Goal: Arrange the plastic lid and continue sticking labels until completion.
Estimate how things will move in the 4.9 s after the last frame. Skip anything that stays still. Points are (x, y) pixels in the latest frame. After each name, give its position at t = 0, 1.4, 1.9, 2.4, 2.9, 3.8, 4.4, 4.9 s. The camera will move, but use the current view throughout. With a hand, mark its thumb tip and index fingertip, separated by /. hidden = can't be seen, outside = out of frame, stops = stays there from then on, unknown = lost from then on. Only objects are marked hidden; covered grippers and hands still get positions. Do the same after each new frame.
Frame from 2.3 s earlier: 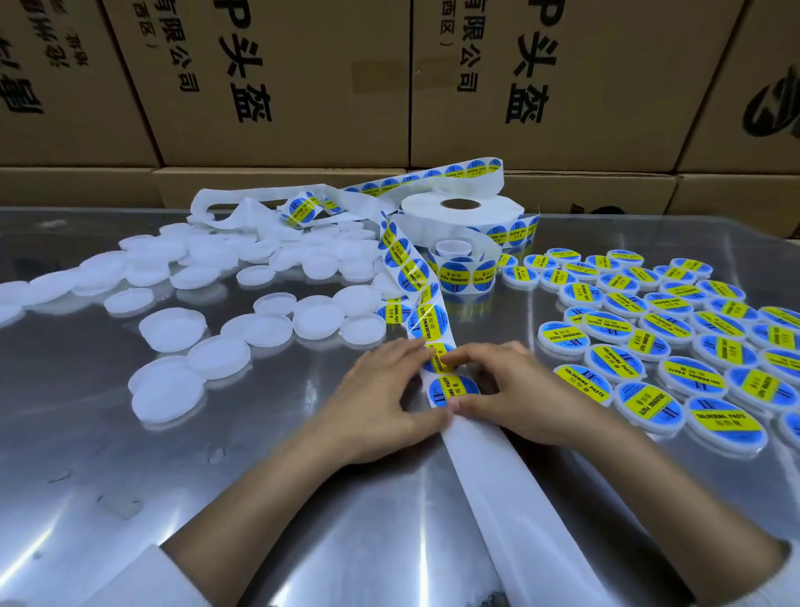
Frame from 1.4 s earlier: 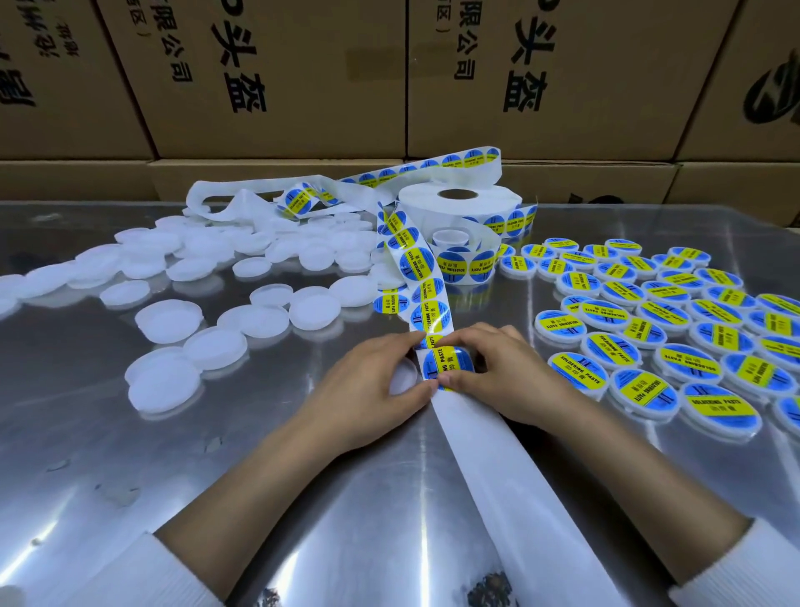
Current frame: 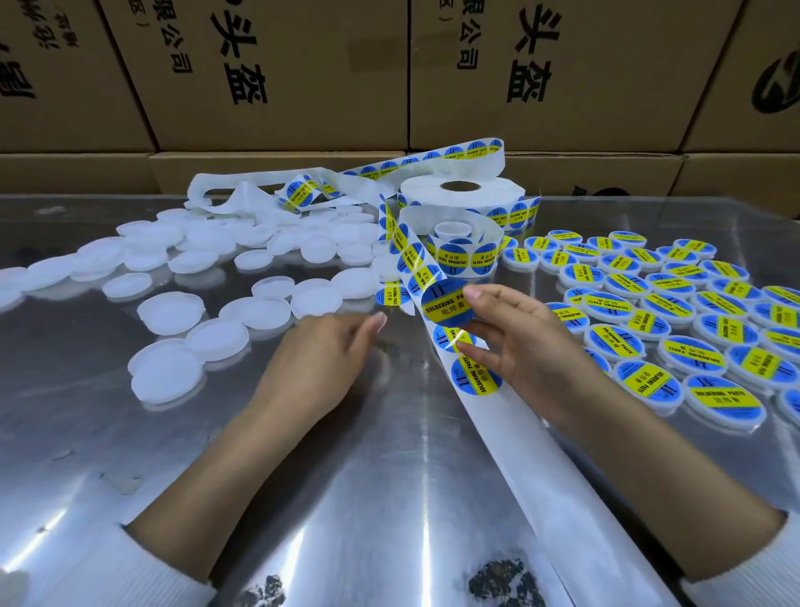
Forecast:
white round plastic lid: hidden (426, 342) (426, 332) (449, 334) (446, 347) (495, 313) (503, 316) (527, 315)
white round plastic lid: (316, 302) (316, 302) (316, 302) (316, 302) (316, 302) (316, 302) (342, 315) (382, 372)
round blue and yellow sticker: (448, 302) (427, 339) (425, 330) (449, 333) (446, 346) (495, 311) (503, 313) (527, 312)
round blue and yellow sticker: (476, 373) (476, 373) (476, 373) (476, 373) (476, 373) (476, 373) (476, 373) (495, 411)
long label backing strip: (488, 403) (488, 403) (488, 403) (488, 403) (488, 403) (488, 403) (488, 403) (509, 442)
left hand: (382, 312)/(372, 353) (402, 306)/(435, 322) (400, 299)/(438, 312) (419, 298)/(468, 323) (446, 332)/(465, 332) (375, 328)/(358, 307) (345, 315)/(338, 320) (388, 325)/(388, 349)
right hand: (468, 298)/(454, 300) (430, 324)/(434, 330) (420, 330)/(452, 254) (447, 289)/(433, 352) (463, 290)/(464, 370) (489, 294)/(493, 302) (505, 324)/(499, 323) (479, 404)/(450, 367)

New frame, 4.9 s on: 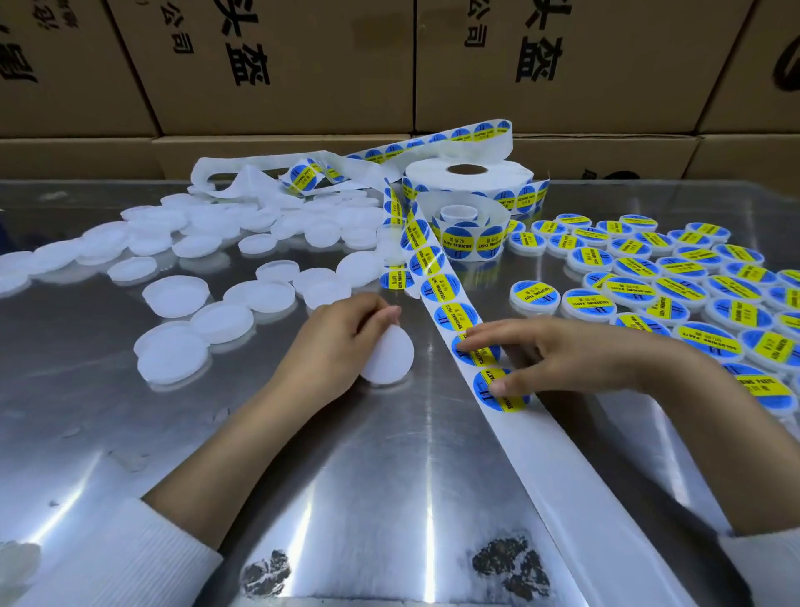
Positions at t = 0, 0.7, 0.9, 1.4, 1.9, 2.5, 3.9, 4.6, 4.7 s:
white round plastic lid: (386, 354) (398, 366) (398, 366) hidden hidden (382, 354) (431, 322) (431, 315) (444, 321)
round blue and yellow sticker: (501, 389) (463, 337) (463, 337) (463, 335) (471, 318) (446, 297) (431, 319) (429, 314) (441, 318)
round blue and yellow sticker: (476, 347) hidden hidden hidden hidden (480, 367) stops
long label backing strip: (515, 421) (472, 388) (471, 389) (465, 386) (491, 380) (495, 405) stops
left hand: (393, 307)/(393, 331) (449, 368)/(447, 311) (456, 371)/(453, 341) (441, 357)/(457, 338) (460, 366)/(462, 356) (407, 392)/(380, 337) (460, 352)/(426, 296) (462, 348)/(424, 285) (464, 357)/(431, 294)
right hand: (485, 386)/(455, 349) (443, 348)/(463, 332) (441, 350)/(460, 332) (438, 347)/(463, 325) (473, 299)/(482, 304) (476, 292)/(460, 291) (449, 305)/(440, 306) (431, 307)/(431, 266) (407, 325)/(403, 317)

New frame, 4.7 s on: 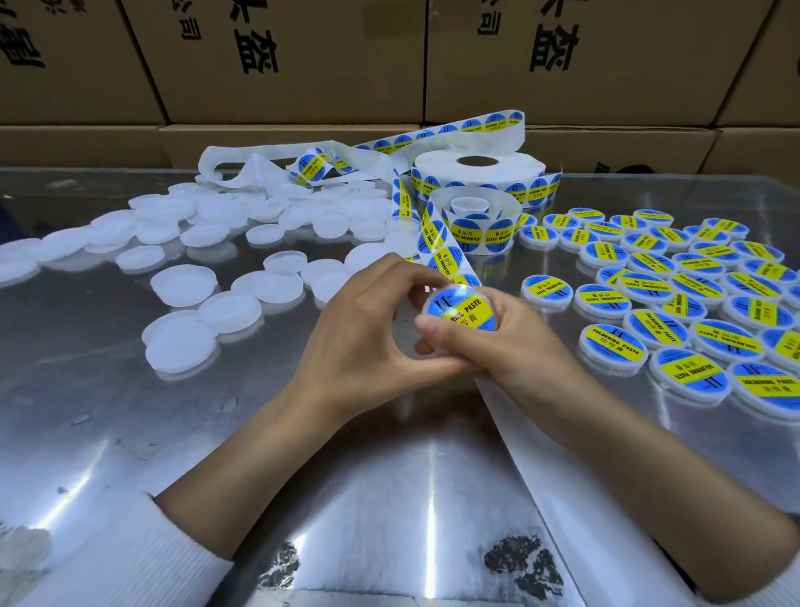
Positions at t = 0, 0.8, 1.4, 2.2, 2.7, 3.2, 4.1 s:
white round plastic lid: (459, 314) (468, 303) (518, 300) (559, 297) (567, 299) stops
white round plastic lid: (331, 288) (331, 288) (335, 282) (385, 325) (395, 352) hidden hidden
round blue and yellow sticker: (459, 310) (468, 300) (518, 299) (559, 295) (567, 296) stops
round blue and yellow sticker: (499, 361) (499, 361) (499, 361) (499, 361) (500, 375) (473, 337) (463, 334)
long label backing strip: (504, 400) (504, 400) (504, 400) (504, 400) (512, 408) (477, 385) (470, 382)
left hand: (477, 351)/(443, 286) (467, 327)/(479, 305) (377, 314)/(359, 303) (381, 282)/(376, 294) (399, 312)/(398, 302) (448, 341)/(449, 306) (437, 332)/(450, 322)
right hand: (420, 317)/(415, 309) (478, 263)/(445, 308) (514, 276)/(516, 314) (550, 304)/(544, 293) (487, 368)/(469, 316) (457, 332)/(458, 329) (453, 331)/(453, 311)

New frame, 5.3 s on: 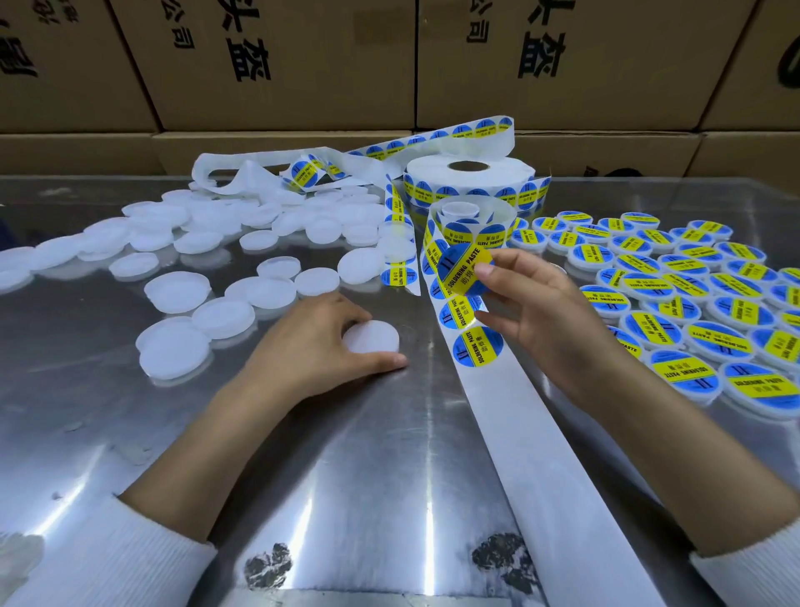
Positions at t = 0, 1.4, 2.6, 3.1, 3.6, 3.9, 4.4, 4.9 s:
white round plastic lid: (371, 340) (439, 324) (472, 315) (505, 275) (510, 330) (516, 322) (558, 307) (558, 307)
white round plastic lid: (316, 282) (316, 282) (316, 282) (316, 282) (342, 298) (364, 308) (388, 334) hidden
round blue and yellow sticker: (465, 268) (442, 321) (473, 314) (505, 273) (510, 328) (519, 318) (558, 304) (558, 304)
round blue and yellow sticker: (478, 347) (478, 347) (478, 347) (478, 347) (478, 347) (478, 347) (480, 364) (451, 341)
long label backing strip: (494, 388) (494, 388) (494, 388) (494, 388) (494, 388) (494, 388) (496, 401) (468, 392)
left hand: (412, 360)/(383, 319) (462, 358)/(434, 252) (462, 327)/(480, 286) (400, 289)/(395, 260) (364, 312)/(348, 308) (389, 322)/(384, 310) (415, 329)/(416, 321) (457, 376)/(448, 315)
right hand: (472, 270)/(471, 267) (436, 305)/(442, 311) (480, 257)/(426, 303) (527, 240)/(489, 295) (522, 270)/(522, 304) (504, 297)/(492, 306) (465, 355)/(447, 311) (442, 338)/(448, 314)

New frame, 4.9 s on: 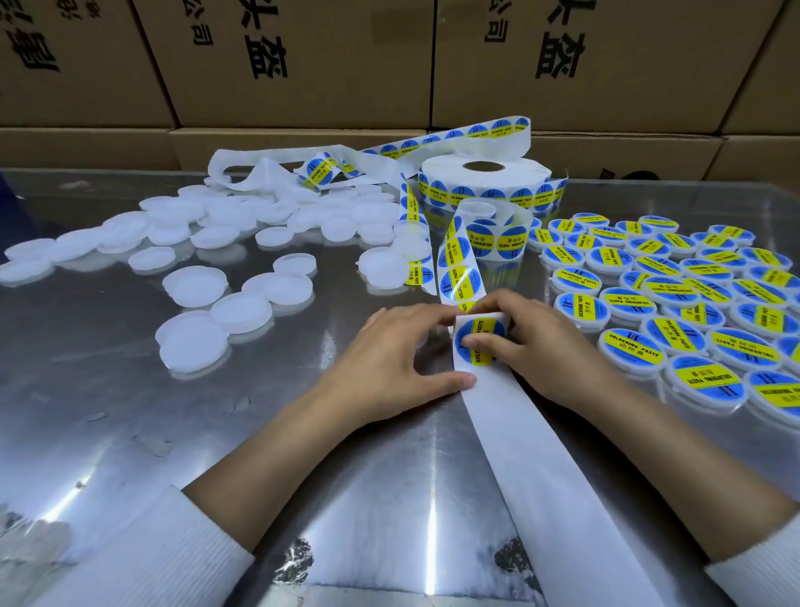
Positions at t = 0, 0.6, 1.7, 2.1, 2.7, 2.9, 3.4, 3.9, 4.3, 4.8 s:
white round plastic lid: hidden hidden (406, 326) (440, 318) (466, 324) (465, 325) (466, 327) (466, 324) (465, 322) (468, 314)
round blue and yellow sticker: (480, 340) (472, 331) (489, 271) (482, 290) (469, 319) (468, 321) (468, 325) (469, 322) (466, 319) (470, 313)
long label backing strip: (494, 393) (482, 385) (521, 408) stops
left hand: (476, 377)/(466, 315) (448, 341)/(456, 346) (435, 350)/(412, 296) (454, 349)/(440, 270) (481, 359)/(461, 260) (485, 359)/(459, 258) (492, 358)/(459, 255) (495, 354)/(458, 252) (495, 350)/(458, 253) (497, 342)/(460, 253)
right hand: (460, 338)/(466, 314) (451, 334)/(466, 315) (508, 266)/(494, 267) (498, 273)/(482, 276) (477, 295)/(456, 300) (476, 296)/(453, 303) (472, 300)/(457, 305) (467, 301)/(462, 305) (464, 302)/(465, 274) (471, 286)/(441, 317)

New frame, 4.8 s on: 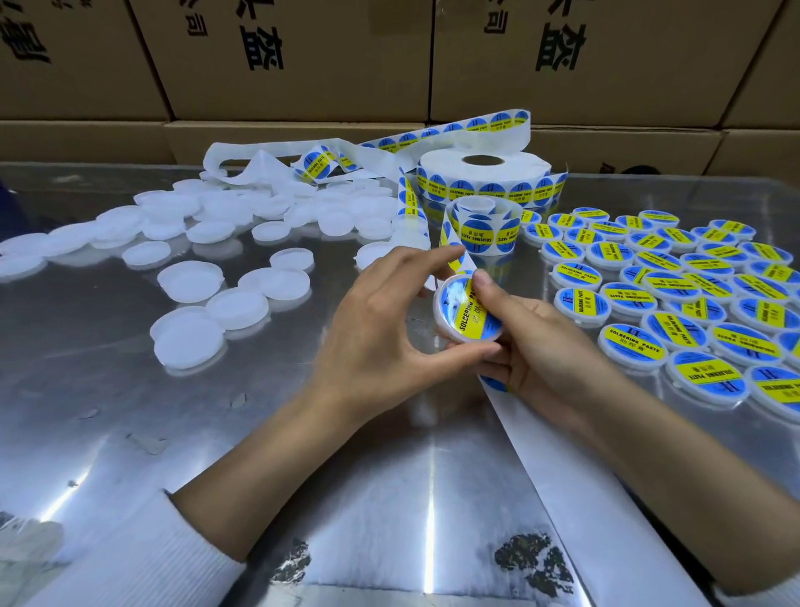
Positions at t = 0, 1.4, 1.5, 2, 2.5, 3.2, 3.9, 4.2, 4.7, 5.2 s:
white round plastic lid: (469, 309) (520, 304) (521, 305) (555, 289) (561, 289) (573, 289) hidden hidden hidden hidden
white round plastic lid: (378, 257) (378, 257) (378, 257) (392, 278) (396, 291) (396, 291) (396, 291) (396, 291) (401, 298) (474, 288)
round blue and yellow sticker: (470, 308) (521, 301) (521, 303) (555, 286) (561, 286) (573, 285) hidden hidden hidden hidden
round blue and yellow sticker: (511, 374) (511, 374) (511, 374) (511, 374) (521, 375) (474, 334) (562, 325) (521, 276) (492, 279) (492, 285)
long label backing strip: (512, 411) (512, 411) (512, 411) (512, 411) (541, 413) (495, 387) (508, 386) (525, 395) stops
left hand: (498, 337)/(460, 247) (420, 315)/(388, 267) (419, 312)/(390, 270) (425, 321)/(405, 292) (494, 348)/(479, 295) (482, 352)/(467, 325) (503, 356)/(486, 344) (434, 317)/(417, 271) (407, 313)/(400, 282) (464, 318)/(453, 231)
right hand: (472, 280)/(441, 312) (539, 286)/(536, 298) (538, 289)/(534, 289) (530, 309)/(545, 296) (505, 293)/(486, 284) (466, 346)/(463, 314) (550, 214)/(547, 301) (550, 220)/(536, 267) (510, 262)/(499, 266) (502, 276)/(479, 273)

